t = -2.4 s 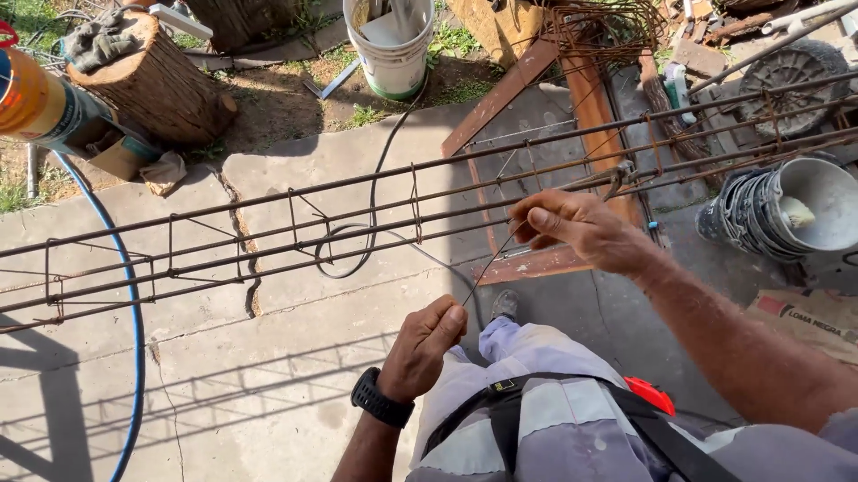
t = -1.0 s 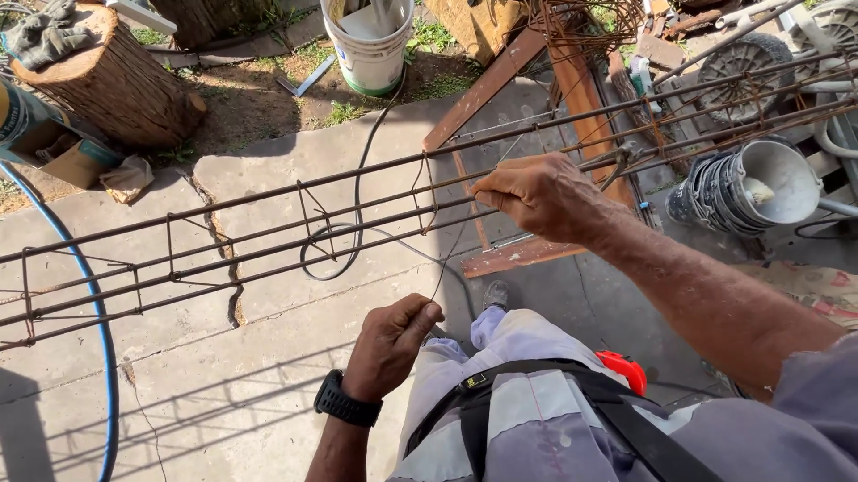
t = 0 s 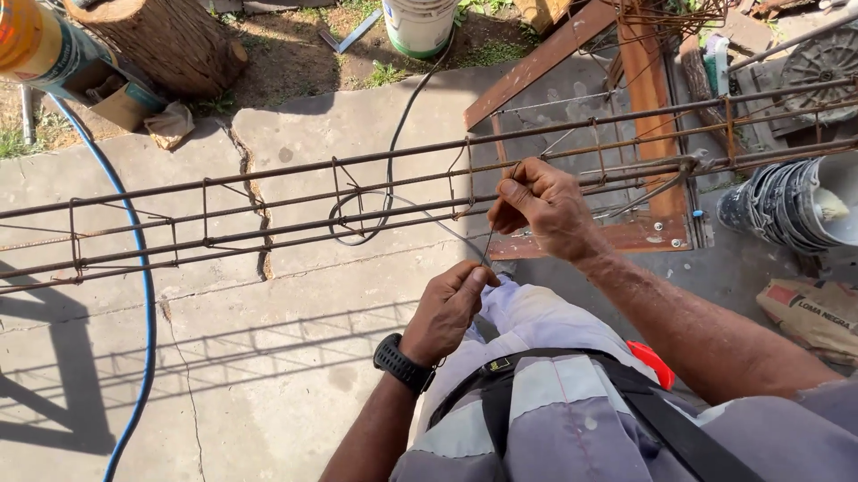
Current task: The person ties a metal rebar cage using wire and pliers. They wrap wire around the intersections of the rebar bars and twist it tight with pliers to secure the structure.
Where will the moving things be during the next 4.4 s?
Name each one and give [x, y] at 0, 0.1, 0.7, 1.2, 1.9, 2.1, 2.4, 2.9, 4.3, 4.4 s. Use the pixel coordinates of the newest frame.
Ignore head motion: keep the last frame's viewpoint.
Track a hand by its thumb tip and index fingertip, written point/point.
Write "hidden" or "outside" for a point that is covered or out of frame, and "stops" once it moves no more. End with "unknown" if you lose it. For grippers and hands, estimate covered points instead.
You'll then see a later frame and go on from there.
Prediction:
thin tie wire bundle: [488, 249] [483, 247] [426, 212] [449, 173] [450, 228] [452, 226] [451, 219] [450, 226] [472, 160] [473, 166]
left hand: [481, 265]/[497, 285] [477, 270]/[494, 275] [429, 244]/[430, 230] [449, 192]/[450, 184] [472, 159]/[476, 170] [469, 161]/[477, 163] [470, 163]/[475, 166] [470, 160]/[479, 171] [480, 164]/[480, 176] [481, 163]/[478, 173]
right hand: [500, 179]/[499, 194] [499, 178]/[499, 205] [466, 138]/[479, 163] [461, 131]/[468, 146] [460, 137]/[466, 146] [458, 126]/[464, 137] [464, 121]/[468, 134] [473, 157]/[468, 138] [475, 166]/[477, 159] [471, 146]/[477, 154]

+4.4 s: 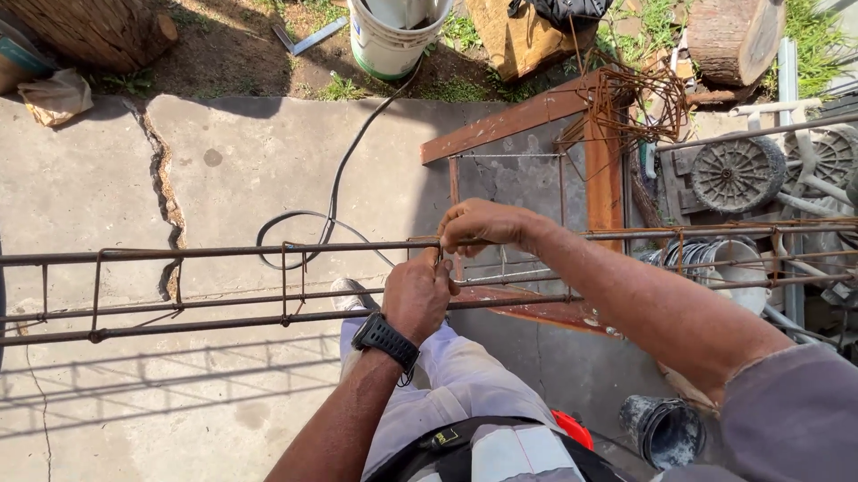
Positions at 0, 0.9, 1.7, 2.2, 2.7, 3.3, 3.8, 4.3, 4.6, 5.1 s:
thin tie wire bundle: [440, 261] [445, 250] [501, 266] [535, 276] [404, 159] [401, 170] [390, 172] [386, 164] [392, 170] [393, 170]
long steel pliers: [610, 283] [610, 283] [610, 283] [610, 283] [610, 283] [594, 285] [581, 229] [566, 166] [540, 152] [507, 148]
left hand: [449, 261]/[444, 267] [438, 228]/[458, 253] [514, 249]/[495, 251] [530, 263]/[497, 283] [428, 146]/[422, 197] [433, 167]/[427, 199] [406, 154]/[422, 219] [409, 154]/[440, 212] [411, 156]/[453, 202] [417, 160]/[448, 211]
right hand: [441, 244]/[444, 247] [446, 252]/[451, 237] [467, 255]/[475, 246] [434, 234]/[449, 230] [456, 237]/[457, 240] [632, 318]/[645, 283] unknown

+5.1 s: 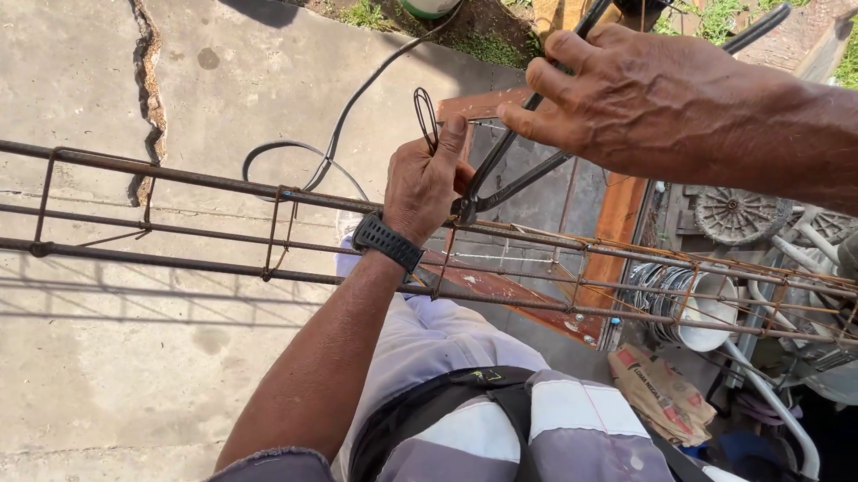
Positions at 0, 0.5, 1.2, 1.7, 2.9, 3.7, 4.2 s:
thin tie wire bundle: [428, 123] [447, 133] [533, 118] hidden hidden hidden hidden
long steel pliers: [550, 127] [531, 133] [586, 144] [609, 143] [586, 100] [625, 167] [618, 270]
left hand: [461, 118]/[476, 184] [496, 152]/[460, 183] [585, 183]/[527, 145] [613, 172]/[576, 153] [595, 162]/[566, 154] [568, 214]/[562, 175] [636, 198]/[585, 210]
right hand: [559, 108]/[513, 101] [539, 102]/[490, 95] [652, 95]/[677, 99] [659, 151]/[668, 144] [606, 30]/[643, 44] [646, 189]/[686, 192] [640, 277]/[614, 258]

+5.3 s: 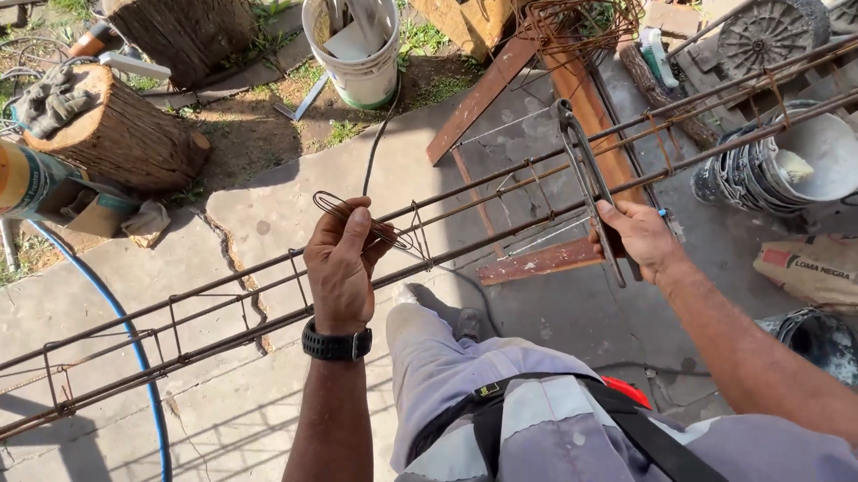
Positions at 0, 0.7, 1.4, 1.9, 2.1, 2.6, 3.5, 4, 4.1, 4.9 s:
thin tie wire bundle: [359, 218] [301, 270] [217, 308] [183, 299] [163, 291] [142, 344] [303, 398] [280, 348] [273, 341] [303, 362]
long steel pliers: [593, 187] [615, 177] stops
left hand: [360, 212]/[366, 204] [311, 275]/[328, 263] [230, 310]/[245, 281] [234, 303]/[231, 305] [192, 304]/[199, 300] [51, 310]/[61, 306] [285, 430]/[274, 446] [267, 381]/[287, 385] [260, 382]/[276, 387] [287, 284]/[304, 277]
right hand: [600, 205]/[596, 222] [347, 323]/[359, 313] [262, 343]/[279, 348] [227, 331]/[249, 340] [225, 307]/[238, 328] [219, 307]/[238, 326] [326, 372]/[347, 369] [280, 237]/[299, 239] [277, 228]/[318, 249] [297, 247]/[321, 249]

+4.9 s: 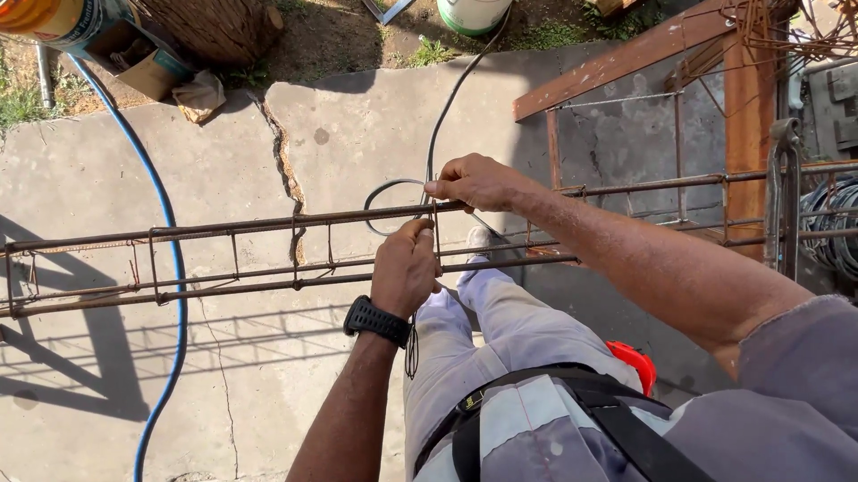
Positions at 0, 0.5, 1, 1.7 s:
left hand: [424, 235]/[433, 228] [432, 217]/[440, 218] stops
right hand: [426, 191]/[443, 198] [433, 189]/[439, 195] [432, 178]/[433, 181] [441, 214]/[435, 201]

